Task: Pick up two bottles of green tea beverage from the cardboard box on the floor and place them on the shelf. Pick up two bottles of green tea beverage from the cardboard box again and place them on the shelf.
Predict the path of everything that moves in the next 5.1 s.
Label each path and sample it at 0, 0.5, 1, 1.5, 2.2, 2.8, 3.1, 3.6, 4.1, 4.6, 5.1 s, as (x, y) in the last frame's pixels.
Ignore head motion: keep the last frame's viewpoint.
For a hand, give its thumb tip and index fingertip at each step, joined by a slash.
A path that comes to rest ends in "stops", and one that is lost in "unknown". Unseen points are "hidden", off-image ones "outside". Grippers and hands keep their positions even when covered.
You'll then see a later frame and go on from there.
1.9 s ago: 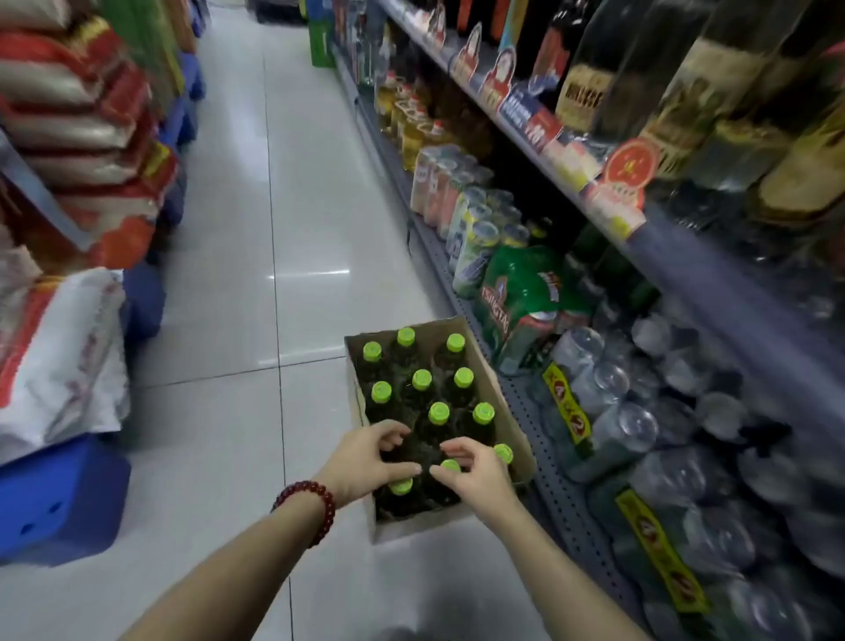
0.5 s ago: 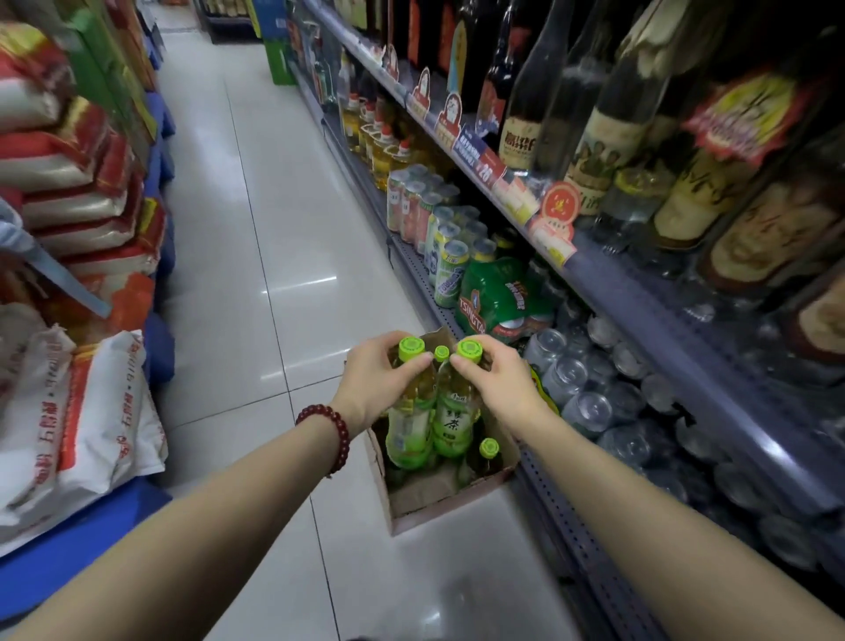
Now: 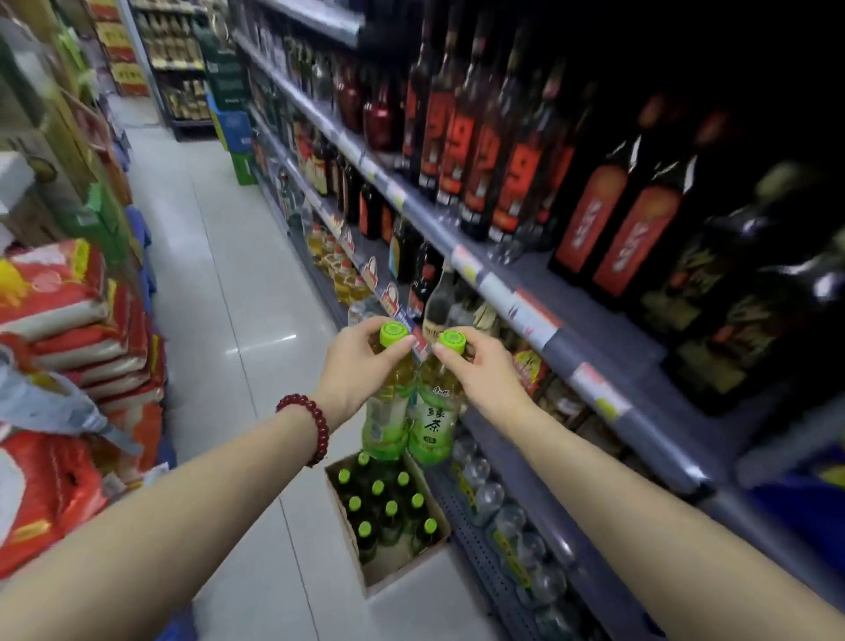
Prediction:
green tea bottle with green cap: (388, 399) (557, 38) hidden hidden hidden hidden hidden hidden hidden hidden hidden
green tea bottle with green cap: (437, 402) (676, 116) hidden hidden hidden hidden hidden hidden hidden hidden hidden
left hand: (415, 336)/(411, 337) outside unknown
right hand: (434, 345)/(434, 346) outside unknown

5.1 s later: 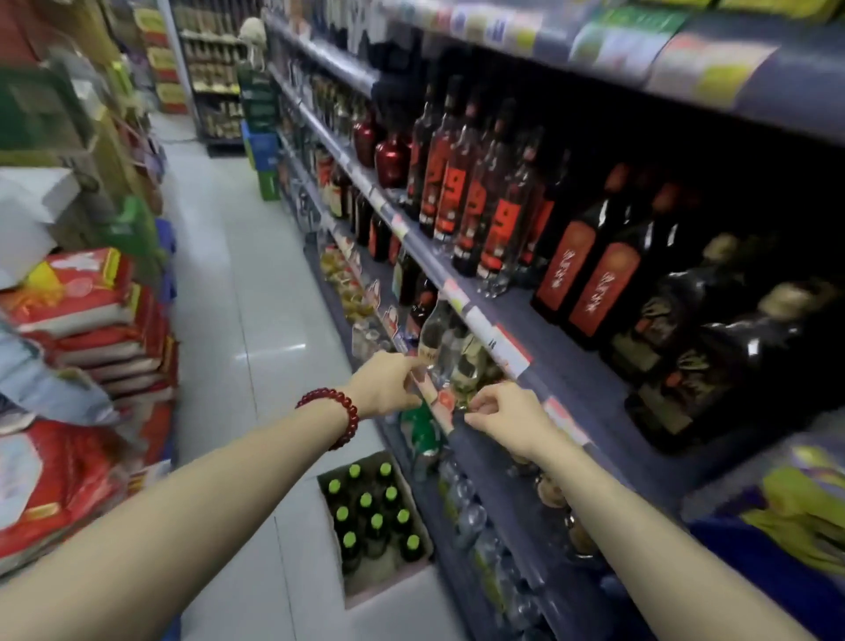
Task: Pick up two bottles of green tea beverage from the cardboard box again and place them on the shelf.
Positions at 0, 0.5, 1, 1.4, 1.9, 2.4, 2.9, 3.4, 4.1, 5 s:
green tea bottle with green cap: (350, 554) (350, 554) (348, 564) (349, 562) (353, 561) (367, 504) (416, 363) (806, 57) hidden hidden
green tea bottle with green cap: (411, 550) (411, 550) (401, 555) (402, 554) (388, 552) (403, 503) (468, 386) (814, 235) hidden hidden
left hand: (422, 397)/(419, 379) (371, 514)/(371, 495) (359, 549)/(359, 526) (357, 544)/(353, 528) (363, 531)/(360, 518) (380, 466)/(377, 455) (443, 315)/(442, 306) (752, 46)/(709, 69) unknown
right hand: (463, 415)/(467, 411) (407, 515)/(411, 510) (402, 550)/(410, 532) (403, 546)/(410, 535) (389, 535)/(395, 525) (406, 471)/(410, 468) (466, 313)/(467, 319) (816, 39)/(809, 53) unknown

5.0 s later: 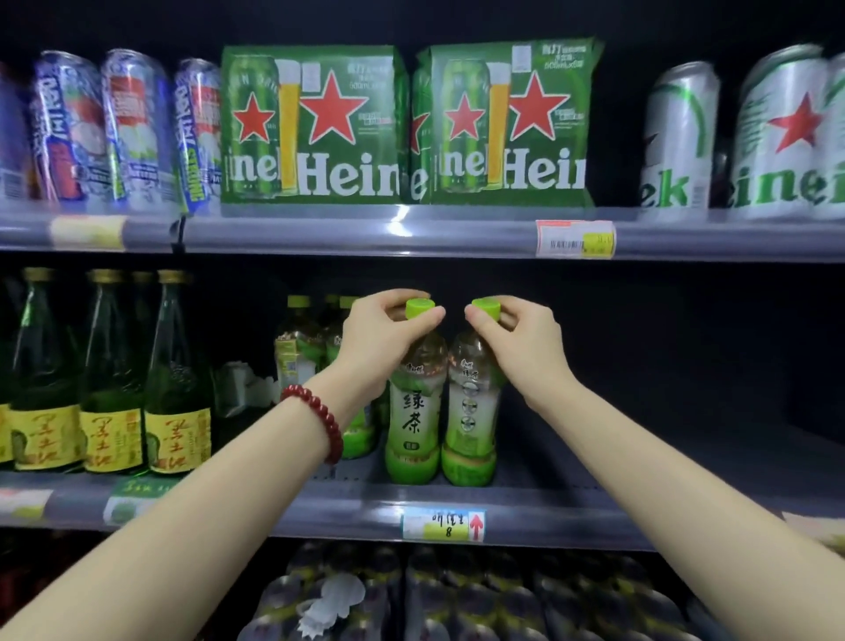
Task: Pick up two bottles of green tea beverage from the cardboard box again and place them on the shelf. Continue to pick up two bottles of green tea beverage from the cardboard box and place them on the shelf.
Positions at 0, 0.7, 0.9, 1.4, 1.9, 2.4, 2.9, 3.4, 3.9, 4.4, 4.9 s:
green tea bottle with green cap: (416, 395) (412, 391) (409, 389) (398, 375) (400, 378) (388, 380) stops
green tea bottle with green cap: (474, 395) (470, 393) (466, 391) (449, 381) stops
left hand: (444, 312)/(431, 293) (435, 439)/(406, 403) (433, 433)/(405, 403) (416, 415)/(381, 388) (411, 412)/(387, 405) (381, 434)/(362, 407) (180, 484)/(171, 466) outside outside outside outside
right hand: (464, 306)/(466, 308) (456, 435)/(462, 406) (455, 434)/(461, 404) (434, 418)/(446, 394) (432, 415)/(464, 390) (428, 431)/(456, 417) (226, 477)/(246, 445) outside outside outside outside

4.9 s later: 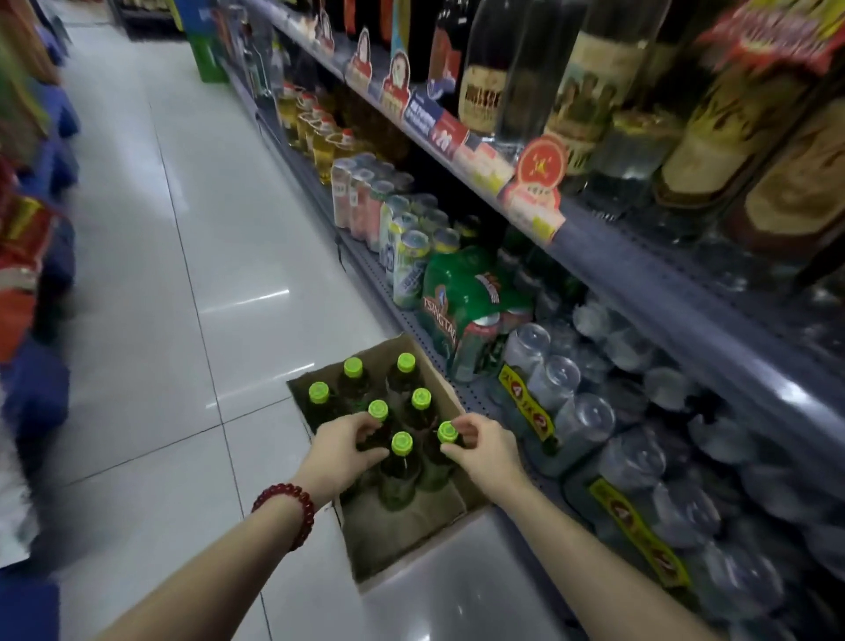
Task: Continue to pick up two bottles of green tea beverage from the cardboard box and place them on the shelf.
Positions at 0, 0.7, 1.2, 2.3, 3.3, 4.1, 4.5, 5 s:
green tea bottle with green cap: (438, 456) (436, 460) (450, 472) hidden hidden hidden hidden hidden
left hand: (389, 452)/(381, 425) (415, 459)/(407, 435) (420, 436)/(409, 411) unknown

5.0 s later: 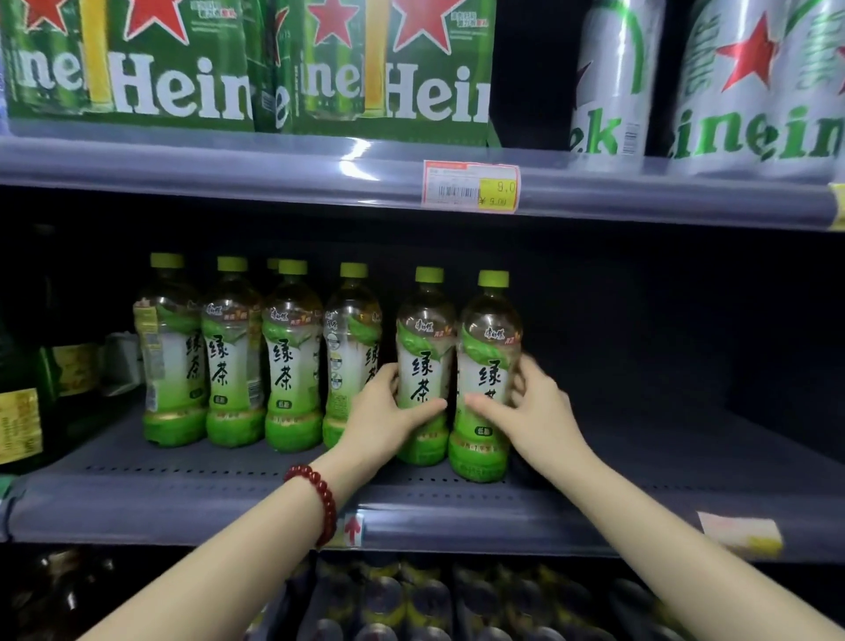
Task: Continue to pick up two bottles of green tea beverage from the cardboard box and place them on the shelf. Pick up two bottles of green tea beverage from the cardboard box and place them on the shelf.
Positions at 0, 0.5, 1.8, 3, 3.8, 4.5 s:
green tea bottle with green cap: (425, 367) (417, 361) (418, 362) (407, 375) hidden hidden
left hand: (447, 406)/(413, 360) (433, 400)/(398, 367) (428, 422)/(393, 364) (59, 544)/(42, 508) outside outside
right hand: (461, 401)/(483, 357) (454, 408)/(473, 377) (457, 428)/(482, 385) (101, 527)/(118, 480) outside outside

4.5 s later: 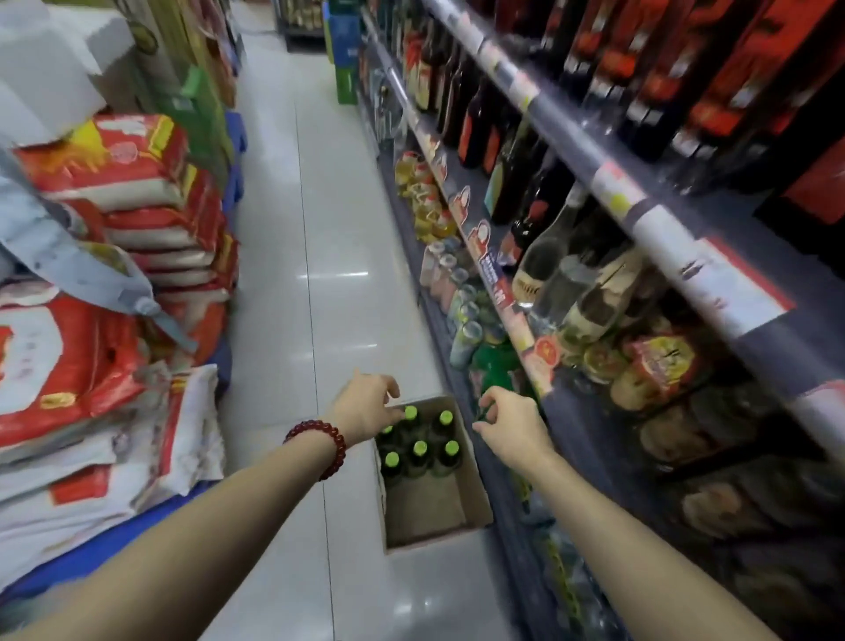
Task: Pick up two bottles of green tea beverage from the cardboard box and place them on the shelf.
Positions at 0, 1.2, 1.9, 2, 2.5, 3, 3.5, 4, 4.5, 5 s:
green tea bottle with green cap: (392, 469) (391, 471) (396, 471) (397, 470) (411, 433) hidden hidden hidden hidden hidden
green tea bottle with green cap: (417, 460) (412, 462) (429, 469) (431, 467) (467, 452) hidden hidden hidden hidden hidden
left hand: (406, 409)/(398, 393) (401, 466)/(398, 448) (406, 453)/(403, 443) (407, 450)/(404, 439) (444, 389)/(434, 374) unknown
right hand: (475, 419)/(482, 407) (409, 455)/(414, 444) (427, 454)/(431, 442) (428, 449)/(432, 439) (462, 400)/(472, 402) unknown

